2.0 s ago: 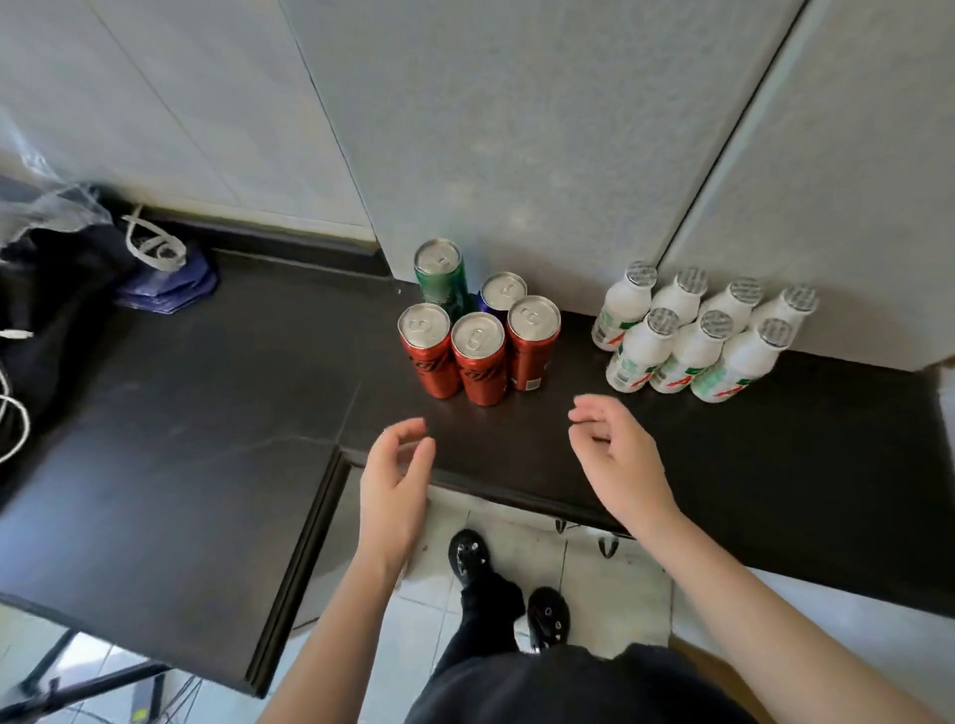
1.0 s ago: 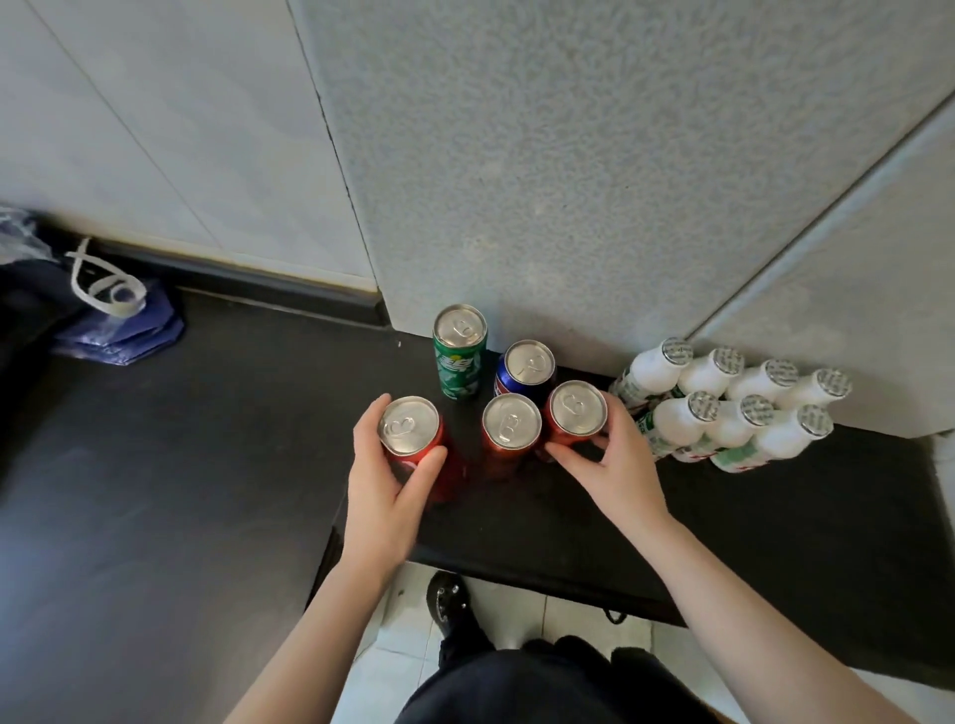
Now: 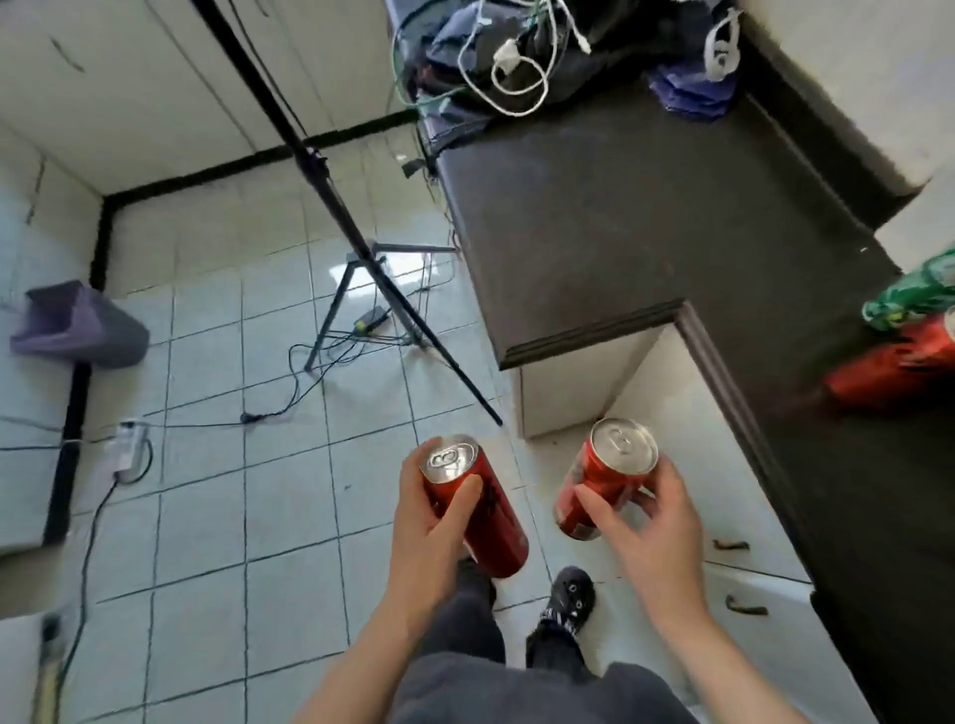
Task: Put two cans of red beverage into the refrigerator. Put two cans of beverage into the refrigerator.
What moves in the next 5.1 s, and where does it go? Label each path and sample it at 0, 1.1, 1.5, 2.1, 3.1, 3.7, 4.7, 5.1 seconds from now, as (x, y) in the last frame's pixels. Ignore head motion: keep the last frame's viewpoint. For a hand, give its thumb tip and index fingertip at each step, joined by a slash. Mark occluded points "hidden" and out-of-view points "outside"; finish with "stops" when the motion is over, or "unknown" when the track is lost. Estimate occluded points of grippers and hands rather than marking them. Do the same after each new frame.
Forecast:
red cola can: (477, 508) outside outside outside hidden hidden hidden hidden
red cola can: (604, 478) outside outside outside outside outside hidden hidden
left hand: (479, 477)/(452, 442) outside outside outside unknown
right hand: (577, 501)/(616, 441) outside outside outside unknown

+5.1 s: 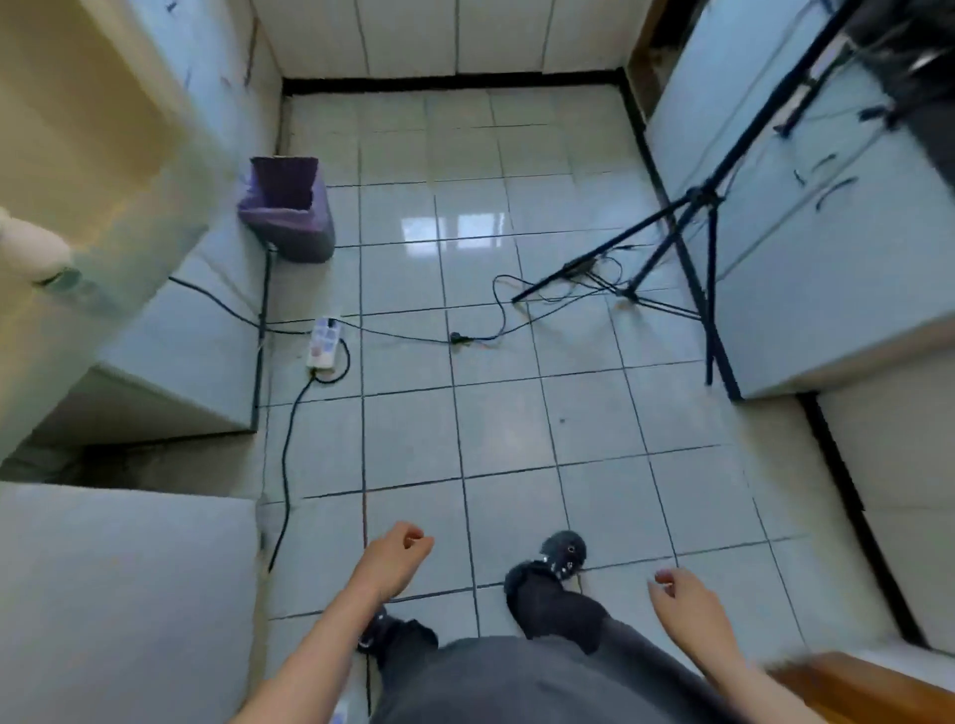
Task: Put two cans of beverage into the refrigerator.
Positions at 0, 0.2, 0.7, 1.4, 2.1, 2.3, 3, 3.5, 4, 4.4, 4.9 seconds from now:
red cola can: hidden hidden outside outside outside outside outside outside outside outside (872, 548)
left hand: (431, 537)/(424, 536) (540, 524)/(529, 526) (733, 428)/(729, 433) outside/(951, 382) outside outside outside outside outside outside (888, 520)/(860, 521)
right hand: (652, 583)/(653, 582) (751, 579)/(747, 584) (880, 629)/(859, 636) outside outside outside outside outside outside outside (945, 431)/(942, 388)

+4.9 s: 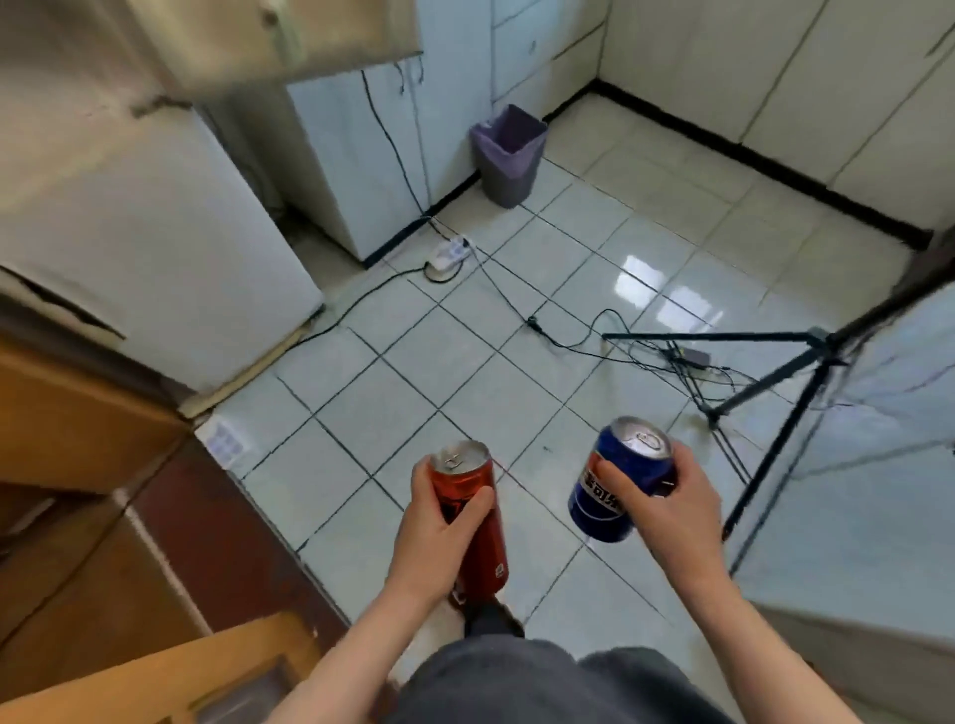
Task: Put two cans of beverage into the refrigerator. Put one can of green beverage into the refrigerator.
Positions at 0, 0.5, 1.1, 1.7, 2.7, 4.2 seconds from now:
red cola can: (473, 519) (256, 414) (14, 225) outside outside hidden
blue Pepsi can: (619, 478) (358, 300) (69, 97) outside outside hidden
left hand: (485, 487)/(461, 460) (238, 379)/(203, 373) outside outside outside (201, 285)/(187, 288)
right hand: (596, 471)/(631, 441) (339, 306)/(360, 273) (48, 105)/(56, 71) outside outside (255, 342)/(264, 355)

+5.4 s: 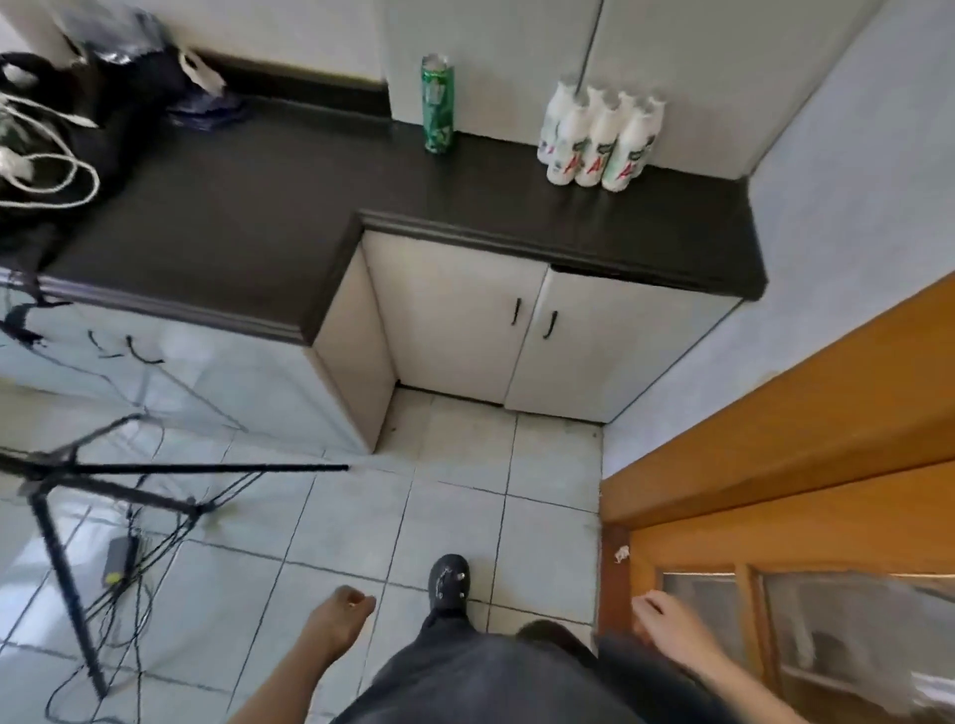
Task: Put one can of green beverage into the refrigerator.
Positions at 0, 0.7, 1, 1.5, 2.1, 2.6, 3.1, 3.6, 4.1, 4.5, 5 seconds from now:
green Sprite can: (437, 104) (437, 104) (437, 104) (437, 104) (426, 107) (372, 163) (387, 381) (271, 683) outside hidden hidden
white AD milk bottle: (569, 142) (569, 142) (569, 142) (569, 142) (538, 150) (447, 122) (350, 256) (249, 526) outside hidden hidden
left hand: (372, 600)/(363, 614) (482, 346)/(483, 356) (487, 221)/(495, 223) (447, 86)/(423, 71) (430, 78)/(402, 58) (362, 125)/(333, 102) (359, 352)/(319, 361) (220, 713)/outside outside unknown
right hand: (629, 600)/(625, 614) (622, 285)/(615, 283) (593, 169)/(588, 161) (565, 112)/(582, 89) (537, 117)/(546, 107) (447, 77)/(445, 78) (336, 224)/(324, 216) (210, 527)/(183, 519) outside unknown

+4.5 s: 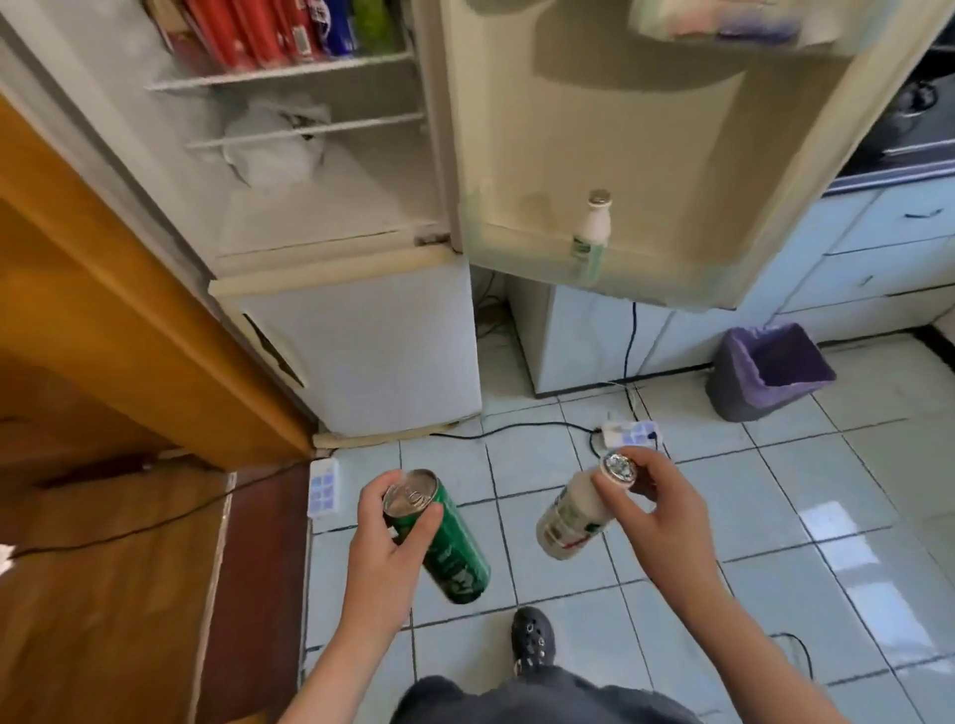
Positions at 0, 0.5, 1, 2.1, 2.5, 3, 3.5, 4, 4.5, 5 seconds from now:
green Sprite can: (437, 536) (397, 379) (389, 239) (344, 240) (298, 89) outside outside outside outside hidden
white AD milk bottle: (583, 508) (527, 262) (518, 152) (513, 200) stops
left hand: (433, 505)/(411, 474) (394, 343)/(371, 320) (391, 214)/(377, 187) (341, 217)/(320, 188) (298, 63)/(277, 28) outside outside outside (430, 63)/(437, 57) (448, 497)/(467, 492)
right hand: (592, 480)/(605, 464) (538, 233)/(550, 218) (525, 125)/(543, 117) (427, 130)/(442, 115) (414, 39)/(438, 11) (442, 20)/(455, 22) (446, 25)/(455, 18) (442, 20)/(444, 5) (483, 173)/(484, 176) (475, 659)/(481, 659)

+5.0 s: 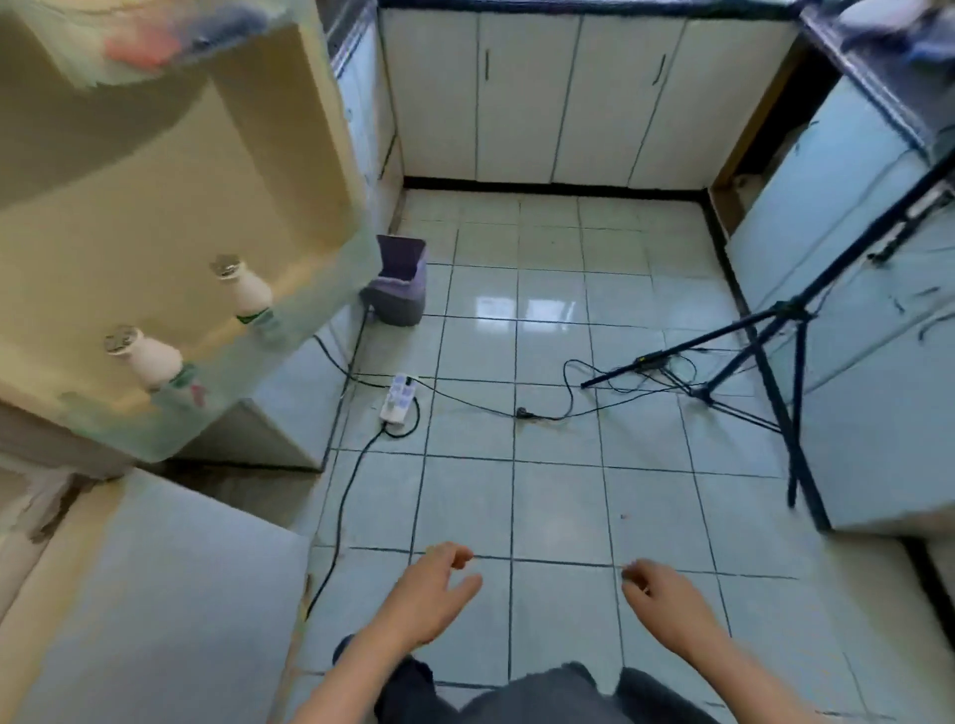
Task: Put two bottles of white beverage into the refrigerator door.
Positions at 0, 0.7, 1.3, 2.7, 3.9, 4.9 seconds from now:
left hand: (478, 572)/(471, 550) (732, 601)/(714, 610) outside outside outside outside
right hand: (620, 583)/(616, 579) outside outside outside outside outside

